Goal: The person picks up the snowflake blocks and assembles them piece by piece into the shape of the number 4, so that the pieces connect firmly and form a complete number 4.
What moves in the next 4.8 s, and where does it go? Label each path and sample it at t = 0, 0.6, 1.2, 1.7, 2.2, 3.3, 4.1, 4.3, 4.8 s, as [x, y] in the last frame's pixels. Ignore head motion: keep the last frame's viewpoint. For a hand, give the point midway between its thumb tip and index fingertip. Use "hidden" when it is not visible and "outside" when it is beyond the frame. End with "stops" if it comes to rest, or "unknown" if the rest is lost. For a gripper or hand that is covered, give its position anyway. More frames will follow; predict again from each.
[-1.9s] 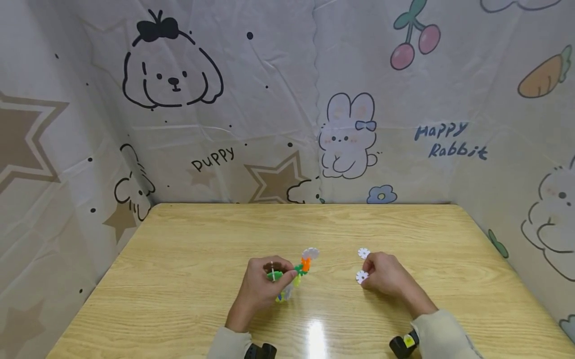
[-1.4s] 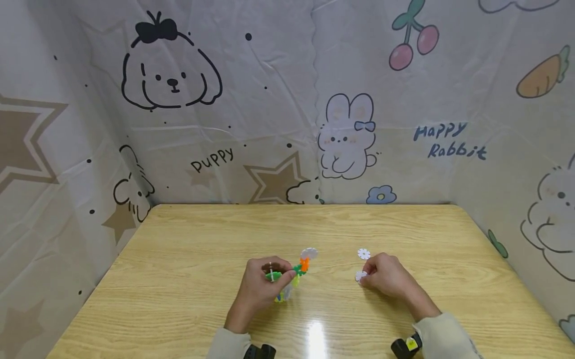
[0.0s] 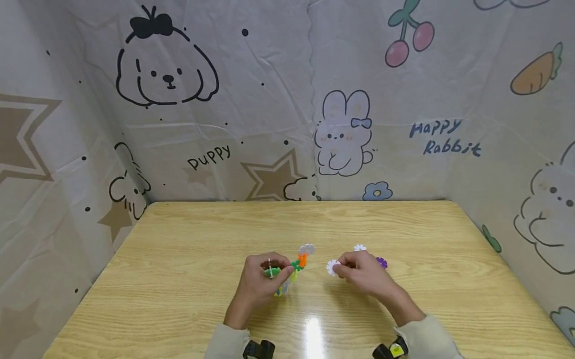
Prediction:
white snowflake block: [333, 267] [324, 267] [315, 272] [316, 274] [319, 276] [318, 275] [312, 271] [310, 268] [307, 267]
right hand: [334, 269] [324, 268] [316, 273] [317, 274] [318, 276] [317, 275] [314, 273] [315, 273] [325, 271]

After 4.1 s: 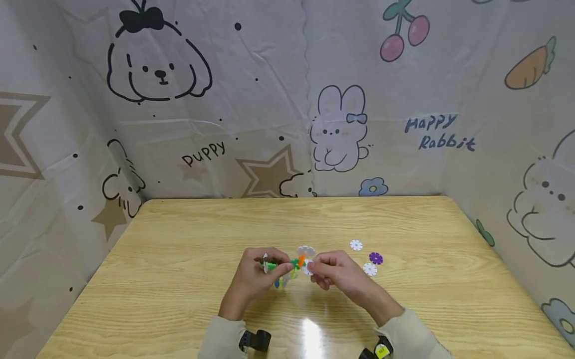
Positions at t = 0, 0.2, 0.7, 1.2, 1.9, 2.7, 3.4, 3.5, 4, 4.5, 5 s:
white snowflake block: [370, 269] [370, 269] hidden hidden hidden [368, 269] [367, 271] [366, 272] [357, 274] [343, 274] [334, 275]
right hand: [310, 269] [310, 270] [321, 267] [333, 264] [356, 261] [366, 267] [366, 269] [365, 271] [356, 274] [340, 274] [333, 274]

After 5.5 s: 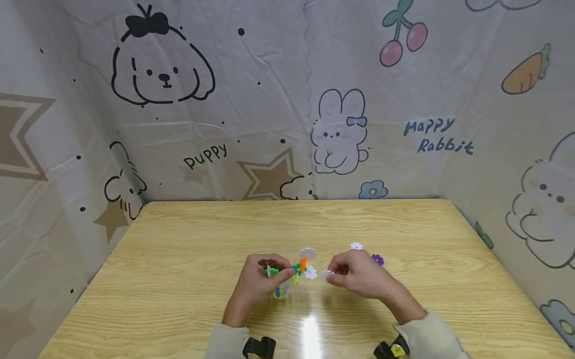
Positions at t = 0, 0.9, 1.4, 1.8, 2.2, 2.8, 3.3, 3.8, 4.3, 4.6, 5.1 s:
multicolored snowflake block assembly: [290, 275] [293, 277] [294, 279] [293, 277] [293, 278] [292, 280] [297, 283] [298, 284] [296, 280] [299, 268] [302, 252]
white snowflake block: [328, 276] [324, 276] [323, 280] [320, 281] [320, 279] [319, 282] [323, 294] [325, 296] [322, 295] [323, 288] [326, 278]
left hand: [293, 269] [296, 270] [297, 270] [296, 270] [296, 269] [294, 271] [300, 276] [302, 272] [299, 264] [291, 255] [282, 262]
right hand: [327, 276] [322, 279] [321, 282] [320, 282] [318, 280] [316, 278] [308, 278] [308, 276] [309, 274] [315, 266] [322, 253]

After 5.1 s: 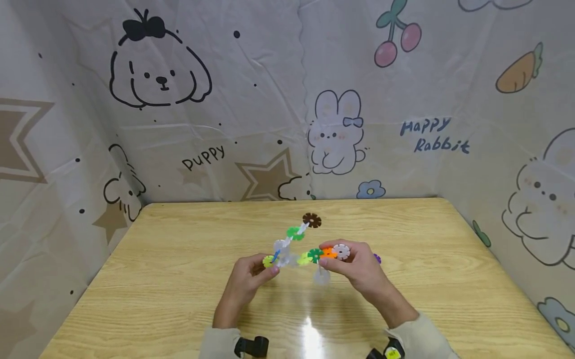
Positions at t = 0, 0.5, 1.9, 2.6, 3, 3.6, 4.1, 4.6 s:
multicolored snowflake block assembly: [298, 252] [299, 244] [288, 251] [281, 251] [278, 252] [277, 254] [273, 255] [271, 256]
white snowflake block: [322, 277] [317, 271] [303, 280] [294, 277] [291, 278] [289, 279] [284, 280] [283, 282]
left hand: [279, 262] [298, 264] [297, 258] [287, 255] [285, 257] [284, 259] [280, 260] [278, 261]
right hand: [318, 253] [317, 248] [306, 257] [313, 261] [325, 255] [341, 246] [350, 243] [350, 245]

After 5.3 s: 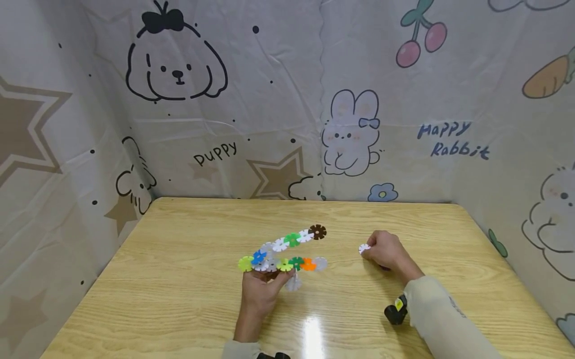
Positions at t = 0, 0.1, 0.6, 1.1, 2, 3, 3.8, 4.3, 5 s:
multicolored snowflake block assembly: [282, 256] [282, 256] [283, 256] [287, 255] [297, 255] [306, 256] [306, 255] [306, 254] [296, 252]
white snowflake block: [294, 283] [294, 283] [294, 283] [296, 282] [307, 281] [317, 281] [317, 282] [316, 280] [309, 277]
white snowflake block: [364, 248] [363, 249] [367, 252] [360, 250] [342, 247] [329, 248] [323, 251] [323, 250] [315, 248]
left hand: [289, 261] [289, 261] [290, 262] [294, 263] [304, 260] [313, 259] [313, 261] [312, 260] [304, 258]
right hand: [363, 249] [363, 249] [367, 255] [361, 254] [342, 250] [327, 251] [325, 254] stops

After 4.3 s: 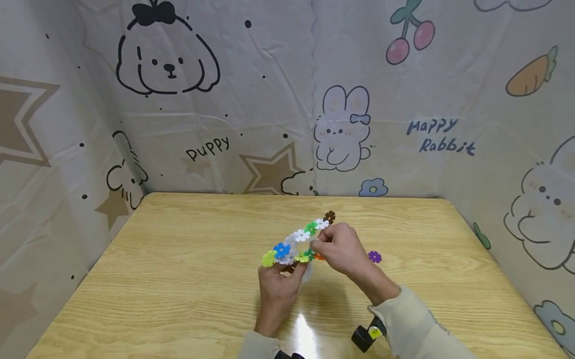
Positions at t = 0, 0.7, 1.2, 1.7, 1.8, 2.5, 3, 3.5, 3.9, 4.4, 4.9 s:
multicolored snowflake block assembly: [297, 247] [288, 245] [284, 243] [282, 243] [282, 244] [283, 244] [282, 244] [282, 245] [284, 246] stops
white snowflake block: [307, 272] [301, 269] [297, 268] [296, 268] [296, 269] [297, 270] [295, 269] [295, 270] [297, 271] stops
white snowflake block: [314, 242] [306, 241] [301, 240] [300, 240] [300, 239] [301, 240] [299, 240] [300, 240] [302, 242] [303, 244] [306, 246]
purple snowflake block: [375, 256] [375, 256] [375, 256] [375, 256] [375, 256] [375, 256] [373, 255] [371, 253] [374, 253] [376, 254] [362, 248]
left hand: [303, 253] [296, 252] [291, 251] [290, 250] [291, 251] [291, 252] [290, 253] [290, 252] [292, 252] stops
right hand: [313, 246] [312, 247] [330, 247] [343, 250] [346, 250] [362, 250] [371, 253] [371, 255] [373, 254] [375, 258] [360, 251]

